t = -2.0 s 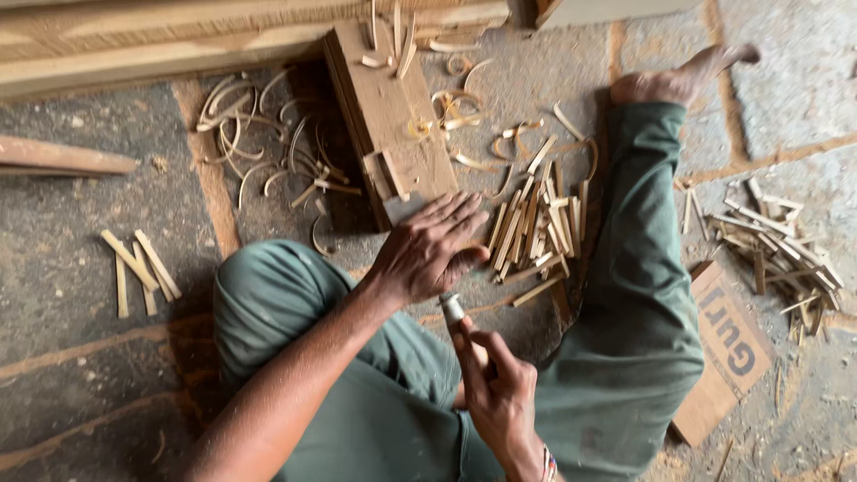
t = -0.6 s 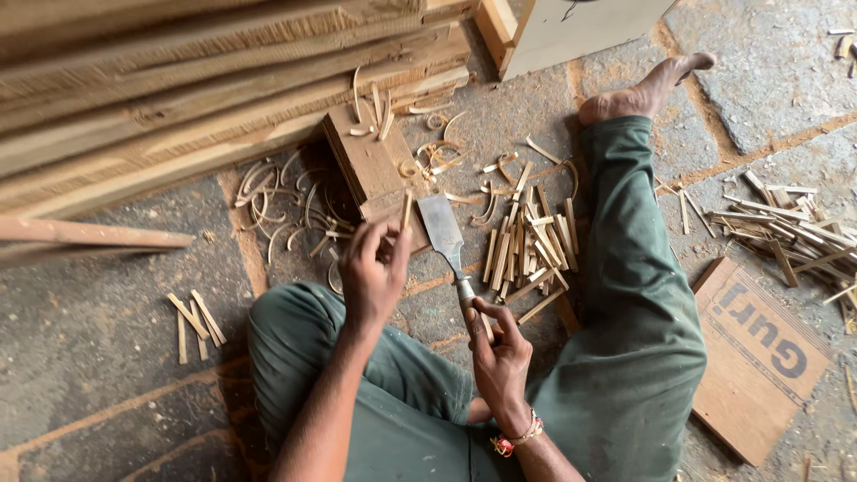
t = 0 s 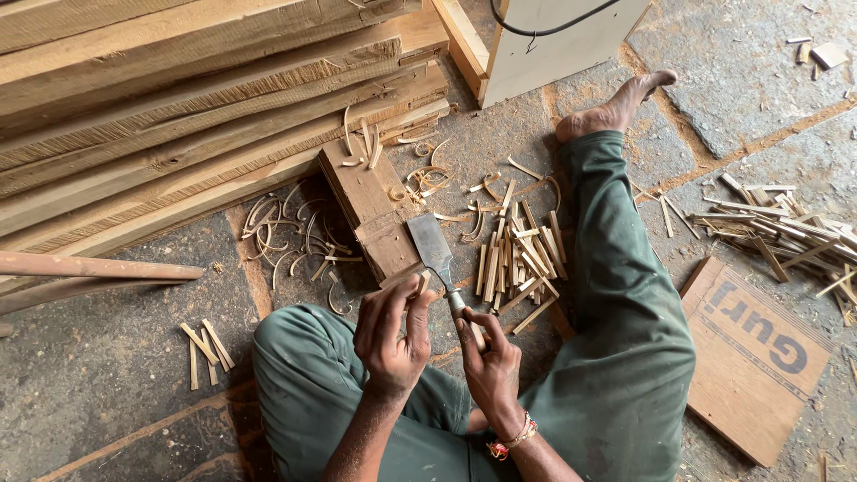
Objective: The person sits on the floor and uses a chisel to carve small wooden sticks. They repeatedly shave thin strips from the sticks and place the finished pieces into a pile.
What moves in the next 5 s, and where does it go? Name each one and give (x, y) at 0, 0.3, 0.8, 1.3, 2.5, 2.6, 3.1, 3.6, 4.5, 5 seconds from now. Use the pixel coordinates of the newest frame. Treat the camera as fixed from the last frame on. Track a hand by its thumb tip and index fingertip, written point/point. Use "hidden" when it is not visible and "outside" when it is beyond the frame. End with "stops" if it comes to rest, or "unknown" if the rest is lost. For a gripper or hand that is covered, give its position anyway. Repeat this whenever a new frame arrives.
wide chisel with wooden handle: (449, 287) (448, 286) (449, 288) (455, 294) (447, 341) (445, 334) (428, 294) (475, 275) (467, 314) (449, 357)
thin wooden stick: (423, 283) (411, 260) (387, 240) hidden (379, 236) stops
left hand: (427, 293)/(412, 279) (411, 272)/(404, 269) (396, 243)/(384, 242) (434, 257)/(437, 258) (469, 304)/(471, 280) (468, 297)/(472, 269) (451, 252)/(458, 223) (385, 243)/(380, 245) (395, 234)/(396, 241) (474, 323)/(456, 325)
right hand: (462, 325)/(464, 314) (461, 325)/(463, 315) (463, 328)/(464, 318) (475, 340)/(477, 321) (467, 392)/(469, 385) (466, 384)/(465, 375) (442, 330)/(442, 327) (492, 320)/(493, 302) (492, 364)/(493, 344) (473, 401)/(472, 373)

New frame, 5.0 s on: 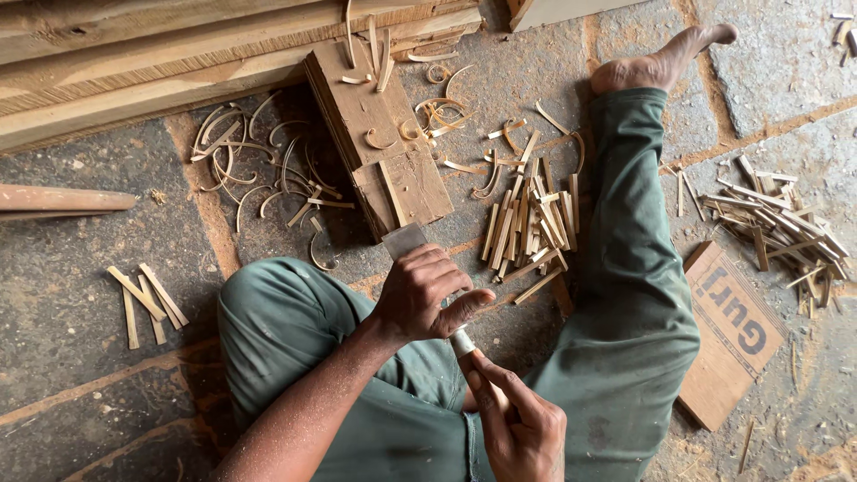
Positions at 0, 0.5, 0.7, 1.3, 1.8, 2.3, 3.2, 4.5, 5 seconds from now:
wide chisel with wooden handle: (454, 331) (449, 323) (444, 311) (423, 246) (465, 237) (419, 242) (416, 239) (387, 240) (384, 236)
thin wooden stick: (392, 193) (392, 193) (392, 193) (386, 185) (382, 181) (406, 241) hidden hidden hidden
left hand: (491, 300)/(461, 295) (482, 284)/(478, 255) (476, 273)/(475, 236) (455, 203)/(463, 161) (388, 183)/(371, 183) (393, 241)/(385, 229) (109, 287)/(95, 283) (447, 206)/(444, 200) (456, 207)/(456, 205)
right hand: (477, 379)/(478, 350) (470, 371)/(470, 358) (463, 360)/(463, 356) (442, 286)/(437, 287) (482, 281)/(479, 269) (437, 285)/(439, 274) (428, 282)/(441, 267) (398, 305)/(407, 298) (391, 303)/(401, 300)

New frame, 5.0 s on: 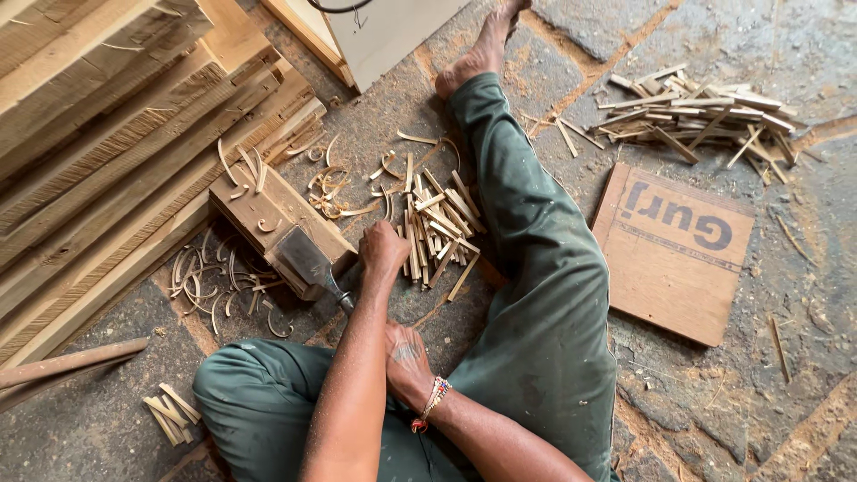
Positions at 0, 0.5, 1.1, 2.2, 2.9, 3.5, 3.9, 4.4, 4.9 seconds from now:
wide chisel with wooden handle: (336, 292) (341, 289) (341, 279) (381, 267) (378, 271) (381, 271) (378, 326) (389, 347) (386, 346)
thin wooden stick: hidden (411, 211) (350, 273) (307, 258) (314, 256) (312, 256) (286, 259) stops
left hand: (401, 241)/(399, 239) (410, 219)/(411, 219) (327, 274)/(334, 232) (328, 268)/(318, 278) (311, 245)/(304, 255) (311, 242)/(301, 252) (371, 324)/(374, 293) (401, 322)/(381, 332) (400, 318)/(378, 333)
right hand: (364, 345)/(375, 339) (363, 341)/(374, 328) (373, 327)/(379, 294) (390, 306)/(401, 284) (388, 315)/(402, 289) (390, 314)/(404, 287) (413, 370)/(416, 332) (417, 388)/(413, 349) (417, 382)/(409, 351)

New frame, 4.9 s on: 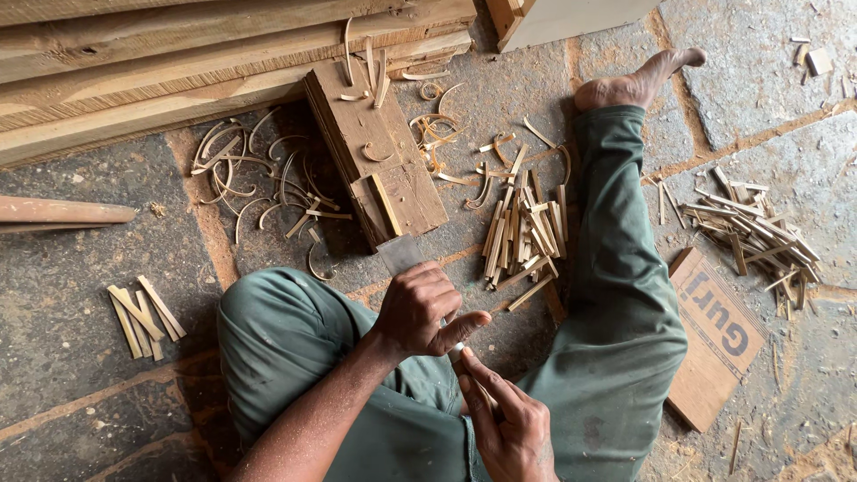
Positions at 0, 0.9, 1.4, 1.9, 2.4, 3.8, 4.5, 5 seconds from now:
wide chisel with wooden handle: (447, 337) (412, 269) (455, 296) (451, 342) (444, 339) (407, 253) (444, 264) (444, 264)
thin wooden stick: (387, 205) (387, 205) (387, 205) (387, 205) (387, 205) hidden (369, 185) (367, 200)
left hand: (489, 320)/(439, 320) (437, 240)/(431, 209) (454, 276)/(453, 241) (486, 334)/(464, 304) (479, 324)/(458, 305) (448, 222)/(454, 168) (383, 194)/(367, 194) (372, 201)/(361, 207)
right hand: (465, 385)/(467, 350) (436, 314)/(434, 296) (463, 343)/(471, 327) (474, 386)/(476, 356) (467, 387)/(467, 357) (419, 289)/(418, 281) (460, 312)/(463, 296) (458, 313)/(463, 299)

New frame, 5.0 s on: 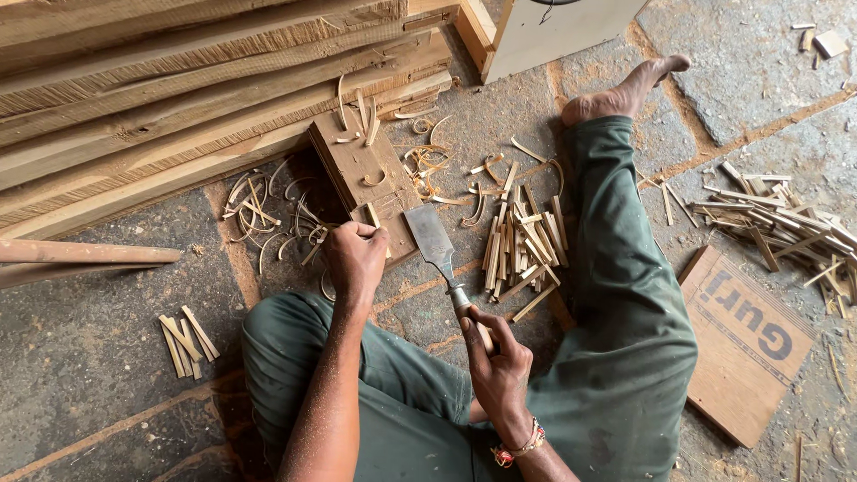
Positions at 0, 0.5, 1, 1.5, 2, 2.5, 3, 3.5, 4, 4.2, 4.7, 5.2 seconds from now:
wide chisel with wooden handle: (450, 278) (452, 279) (452, 280) (452, 280) (457, 329) (457, 344) (453, 339) (425, 282) (464, 349) (461, 344) (453, 332) (429, 282)
left hand: (383, 228)/(375, 235) (387, 228)/(380, 240) (383, 227)/(377, 234) (393, 227)/(384, 235) (476, 301)/(464, 291) (481, 307)/(457, 319) (477, 306)/(473, 271) (448, 240)/(451, 214) (493, 331)/(465, 324) (489, 321)/(467, 318) (480, 303)/(478, 262) (452, 245)/(454, 209)
right hand: (467, 324)/(471, 311) (468, 325)/(473, 311) (467, 325)/(472, 312) (467, 325)/(471, 312) (483, 376)/(486, 351) (481, 391)/(483, 367) (473, 385)/(474, 373) (447, 323)/(448, 312) (492, 394)/(494, 368) (487, 389)/(487, 364) (472, 377)/(472, 371) (452, 314)/(452, 301)

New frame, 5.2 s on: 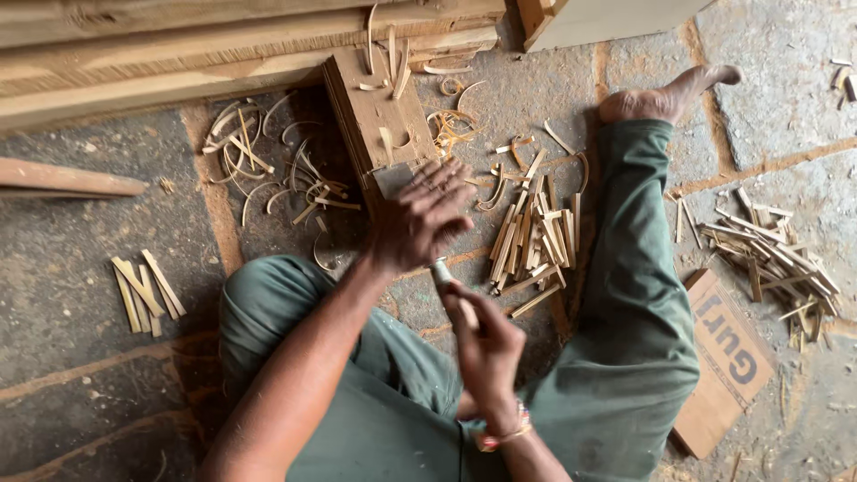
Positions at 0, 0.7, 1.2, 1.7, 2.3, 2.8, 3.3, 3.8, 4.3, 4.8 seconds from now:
wide chisel with wooden handle: (435, 262) (472, 354) (489, 361) (466, 344) (454, 324) (433, 264) (472, 287) (482, 303) (481, 325) (462, 317)
thin wooden stick: (399, 196) (399, 196) (399, 196) (399, 196) (399, 196) (397, 191) (396, 186) (391, 194) (393, 199) (428, 211)
left hand: (471, 229)/(474, 187) (505, 355)/(478, 335) (531, 365)/(486, 345) (507, 336)/(476, 318) (503, 320)/(490, 258) (477, 242)/(474, 193) (407, 203)/(401, 208) (391, 193)/(383, 198) (392, 191)/(386, 197) (451, 214)/(432, 209)
right hand: (456, 301)/(456, 287) (488, 396)/(495, 375) (499, 402)/(505, 382) (481, 386)/(486, 367) (468, 365)/(471, 366) (445, 294)/(446, 296) (490, 338)/(490, 320) (497, 360)/(501, 341) (506, 382)/(505, 364) (483, 378)/(486, 357)

